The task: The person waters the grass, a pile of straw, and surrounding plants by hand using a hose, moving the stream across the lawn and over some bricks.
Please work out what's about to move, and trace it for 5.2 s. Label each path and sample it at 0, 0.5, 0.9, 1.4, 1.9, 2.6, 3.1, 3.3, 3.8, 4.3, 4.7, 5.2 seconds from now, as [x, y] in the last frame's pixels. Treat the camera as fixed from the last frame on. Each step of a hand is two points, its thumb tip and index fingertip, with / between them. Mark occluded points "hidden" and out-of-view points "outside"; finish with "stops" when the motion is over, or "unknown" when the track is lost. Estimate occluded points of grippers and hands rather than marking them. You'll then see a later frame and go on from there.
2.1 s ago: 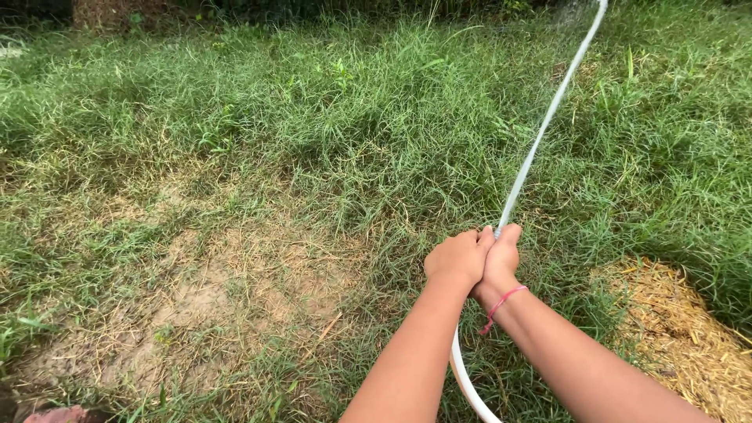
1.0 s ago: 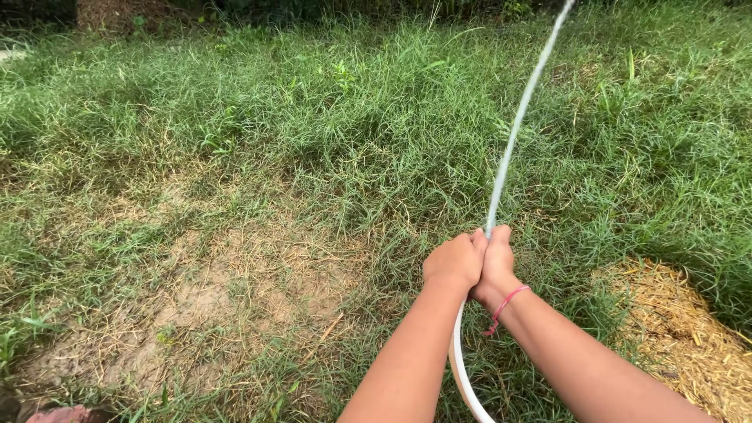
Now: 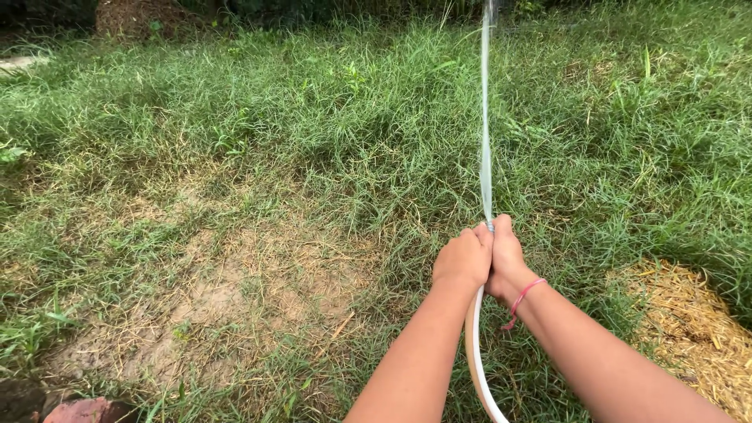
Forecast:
white garden hose: [475, 345] [471, 348] [472, 347] [483, 341] [492, 332] [490, 327] [482, 326] [484, 325] [485, 327] [483, 328] [481, 330] [488, 328]
left hand: [481, 225]/[474, 245] [491, 225]/[484, 238] [486, 229]/[478, 247] [490, 214]/[485, 234] [474, 219]/[477, 246] [474, 216]/[478, 234] [477, 219]/[477, 239] [473, 220]/[476, 244] [476, 217]/[478, 235] [474, 220]/[477, 242] [478, 219]/[478, 237] [472, 214]/[476, 233]
right hand: [492, 217]/[481, 232] [510, 218]/[491, 232] [503, 219]/[486, 236] [508, 205]/[489, 219] [485, 205]/[474, 230] [484, 205]/[468, 227] [490, 209]/[475, 228] [484, 210]/[472, 230] [490, 208]/[472, 224] [486, 211]/[471, 231] [492, 209]/[477, 228] [484, 205]/[469, 225]

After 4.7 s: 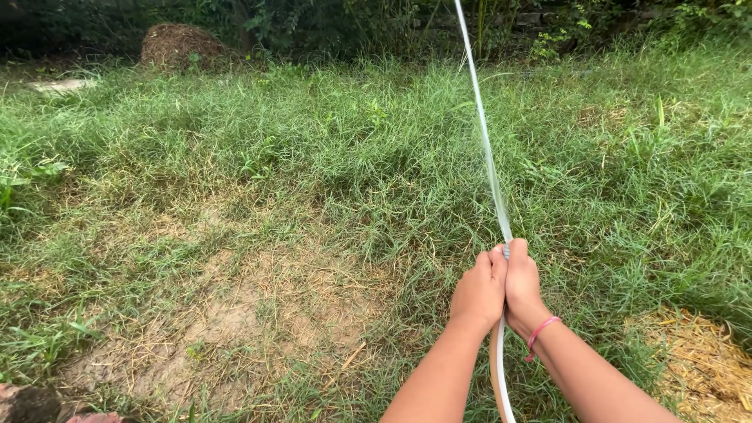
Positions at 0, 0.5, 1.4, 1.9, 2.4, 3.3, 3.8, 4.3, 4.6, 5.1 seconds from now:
white garden hose: [498, 362] [505, 360] [507, 360] [502, 360] [502, 361] [502, 360] [501, 360] [492, 361] [484, 365] [470, 380]
left hand: [497, 251]/[496, 268] [492, 245]/[494, 265] [481, 255]/[493, 281] [460, 262]/[472, 275] [450, 260]/[456, 252] [445, 265]/[454, 259] [445, 268]/[456, 264] [444, 270]/[453, 267] [448, 269]/[457, 286] [478, 272]/[476, 287]
right hand: [511, 242]/[495, 259] [503, 238]/[488, 256] [485, 241]/[475, 267] [463, 249]/[456, 276] [457, 244]/[448, 271] [450, 250]/[443, 276] [448, 254]/[443, 281] [446, 254]/[441, 283] [456, 252]/[440, 277] [494, 264]/[477, 277]

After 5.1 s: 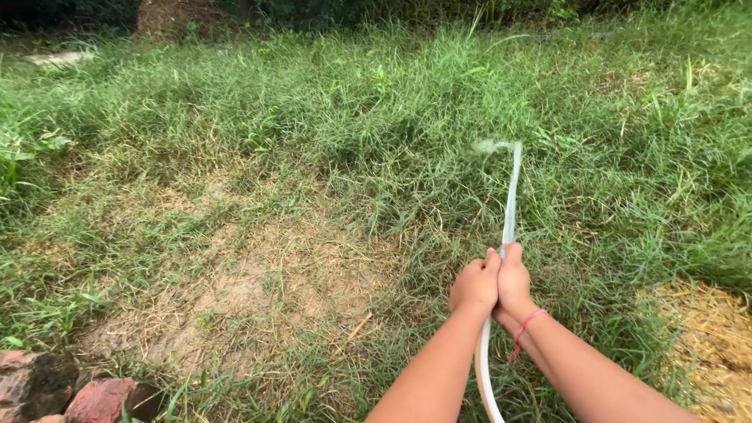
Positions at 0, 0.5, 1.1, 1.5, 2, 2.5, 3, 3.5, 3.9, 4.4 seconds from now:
white garden hose: [483, 362] [528, 356] [490, 394] [490, 408] outside [492, 420] outside outside outside outside
left hand: [493, 252]/[491, 267] [457, 260]/[475, 262] [513, 267]/[505, 278] [521, 272]/[512, 288] [551, 282]/[535, 298] [535, 284]/[522, 306] [544, 279]/[531, 296] [544, 276]/[530, 290] stops
right hand: [511, 244]/[492, 258] [455, 243]/[458, 275] [531, 260]/[508, 270] [531, 262]/[512, 277] [573, 279]/[544, 287] [551, 275]/[527, 289] [563, 274]/[539, 286] [560, 267]/[536, 282] stops

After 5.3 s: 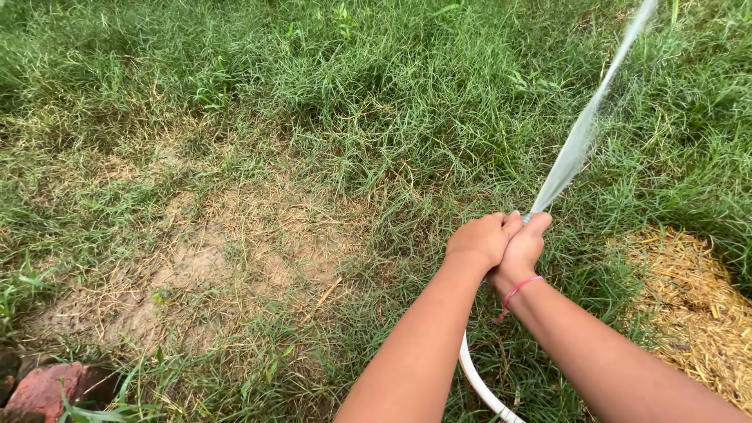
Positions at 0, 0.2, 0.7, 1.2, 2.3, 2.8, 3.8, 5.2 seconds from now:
white garden hose: [468, 367] [467, 366] [474, 333] [473, 339] [500, 297] [497, 305] [483, 296] [470, 298]
left hand: [518, 217]/[508, 225] [512, 215]/[500, 230] [497, 192]/[491, 213] [508, 196]/[499, 219] [481, 172]/[491, 189] [490, 165]/[495, 183] [461, 177]/[466, 184] [458, 184]/[457, 204]
right hand: [542, 212]/[515, 221] [531, 208]/[507, 220] [520, 183]/[495, 197] [534, 187]/[507, 201] [492, 156]/[477, 183] [508, 152]/[487, 172] [476, 160]/[454, 185] [473, 168]/[453, 198]

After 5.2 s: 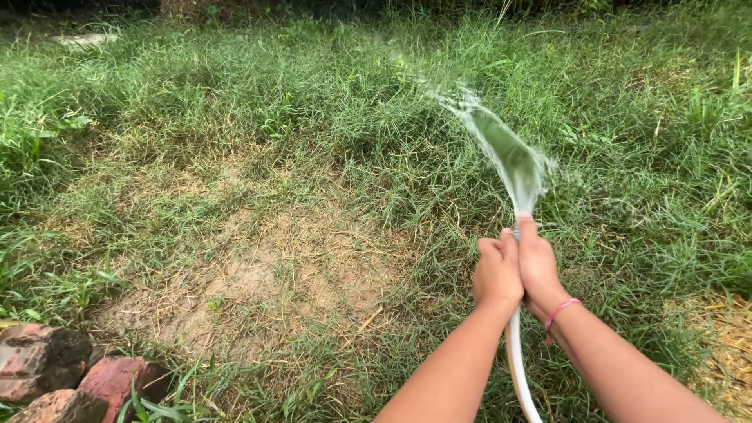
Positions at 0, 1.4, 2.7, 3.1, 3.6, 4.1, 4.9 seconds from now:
white garden hose: [515, 350] [507, 371] [263, 376] [278, 371] [298, 352] [325, 338] [307, 356]
left hand: [509, 232]/[504, 252] [397, 252]/[433, 262] [240, 372]/[281, 363] [250, 371]/[290, 366] [265, 345]/[301, 351] [290, 332]/[319, 335] [296, 329]/[326, 330]
right hand: [525, 218]/[501, 246] [430, 257]/[415, 274] [270, 364]/[291, 384] [291, 361]/[300, 373] [308, 341]/[309, 359] [330, 330]/[317, 344] [315, 345]/[319, 362]

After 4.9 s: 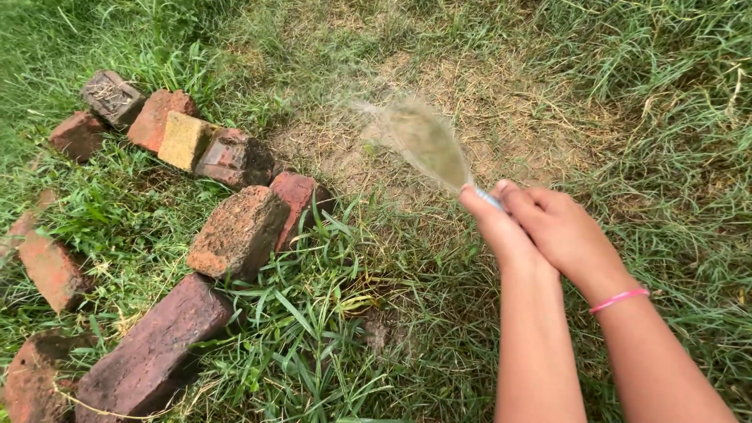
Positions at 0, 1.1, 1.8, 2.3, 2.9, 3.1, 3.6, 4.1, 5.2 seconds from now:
white garden hose: [490, 200] [505, 188] [499, 189] [483, 206] [594, 285] [596, 293] [599, 314] [588, 322] [618, 174]
left hand: [482, 168]/[520, 175] [487, 151]/[526, 168] [468, 183]/[492, 199] [464, 177]/[490, 195] [538, 146]/[575, 176] [541, 147]/[575, 178] [549, 142]/[578, 176] [569, 138]/[595, 180] [646, 152]/[644, 197]
right hand: [506, 189]/[498, 210] [518, 183]/[493, 200] [510, 182]/[486, 202] [497, 195]/[477, 211] [525, 183]/[498, 187] [539, 176]/[512, 186] [590, 162]/[555, 194] [595, 168]/[558, 197] [652, 184]/[606, 185]

